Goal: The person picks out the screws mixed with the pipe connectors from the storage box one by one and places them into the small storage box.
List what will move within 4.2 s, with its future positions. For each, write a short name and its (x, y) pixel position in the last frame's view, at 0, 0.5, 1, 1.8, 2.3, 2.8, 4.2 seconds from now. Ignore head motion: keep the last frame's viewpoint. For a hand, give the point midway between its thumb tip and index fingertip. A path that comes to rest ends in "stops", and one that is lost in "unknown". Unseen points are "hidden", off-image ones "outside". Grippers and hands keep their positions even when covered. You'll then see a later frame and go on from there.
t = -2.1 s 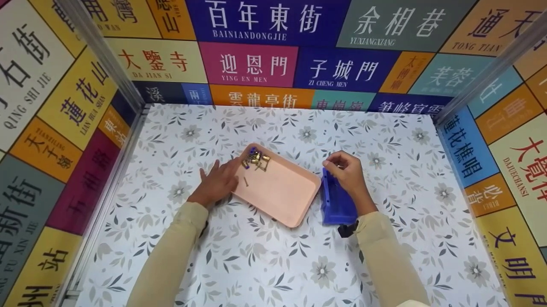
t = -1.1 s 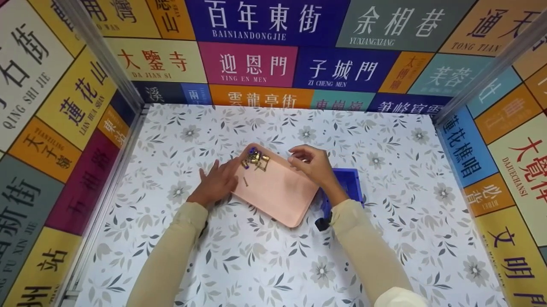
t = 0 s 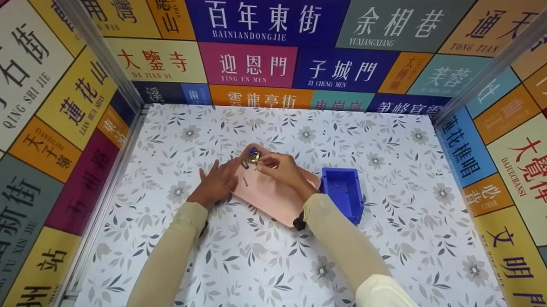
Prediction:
right hand: (265, 161) (259, 165) (255, 169) (250, 176) (249, 177) (249, 178) (260, 169)

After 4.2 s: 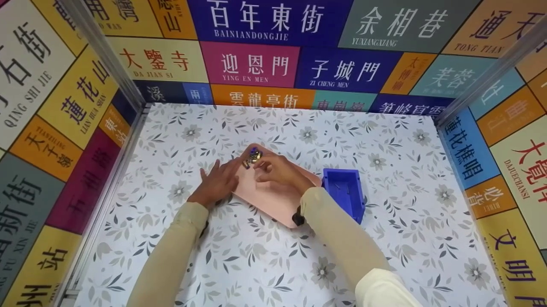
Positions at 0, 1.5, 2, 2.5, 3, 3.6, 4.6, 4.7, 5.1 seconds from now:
small dark screw: hidden (309, 160) (326, 157) (342, 163) (345, 171) (339, 187) hidden hidden hidden
right hand: (261, 169) (312, 157) (333, 157) (345, 161) (349, 167) (348, 168) (324, 158) (319, 157) (301, 154)

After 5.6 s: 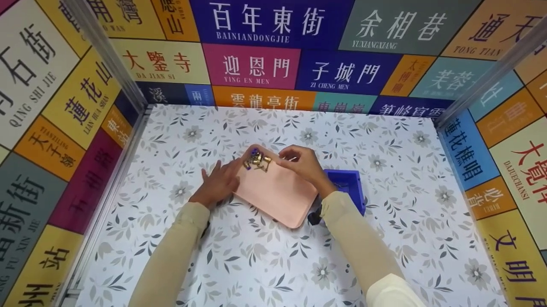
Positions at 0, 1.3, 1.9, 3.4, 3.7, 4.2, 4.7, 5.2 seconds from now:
right hand: (284, 155) (267, 157) (263, 162) (265, 165) (265, 166) (266, 163) (270, 161) (277, 157)

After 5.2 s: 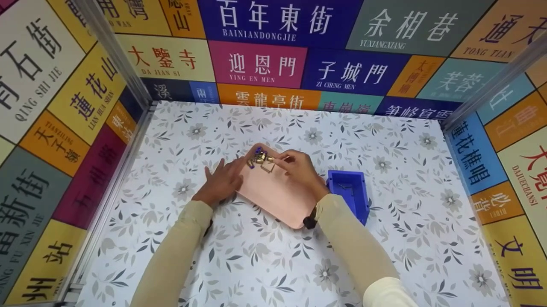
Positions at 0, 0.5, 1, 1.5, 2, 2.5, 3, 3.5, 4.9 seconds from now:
small dark screw: (271, 159) (287, 156) (307, 155) (324, 157) (342, 161) (352, 166) (352, 170) hidden hidden
right hand: (281, 157) (296, 152) (317, 151) (333, 152) (349, 158) (358, 165) (358, 167) (358, 167) (334, 161)

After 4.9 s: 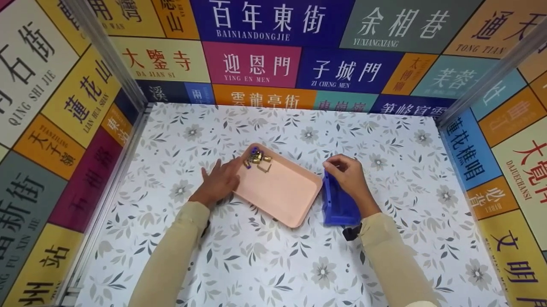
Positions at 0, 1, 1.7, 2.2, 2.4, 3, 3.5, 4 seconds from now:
right hand: (329, 160) (298, 150) (283, 151) (273, 153) (271, 153) (267, 156) (264, 161) (264, 164)

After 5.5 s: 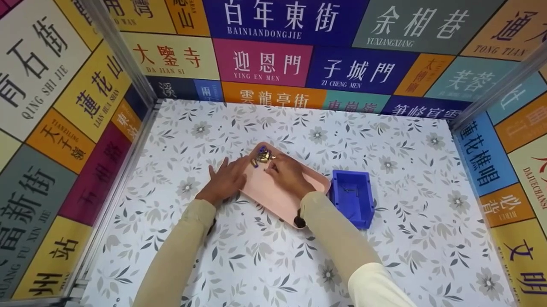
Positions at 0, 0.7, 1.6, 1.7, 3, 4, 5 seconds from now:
small dark screw: hidden hidden (274, 160) (275, 160) (330, 160) (353, 174) hidden
right hand: (273, 167) (274, 162) (281, 158) (282, 158) (337, 158) (362, 171) (361, 172)

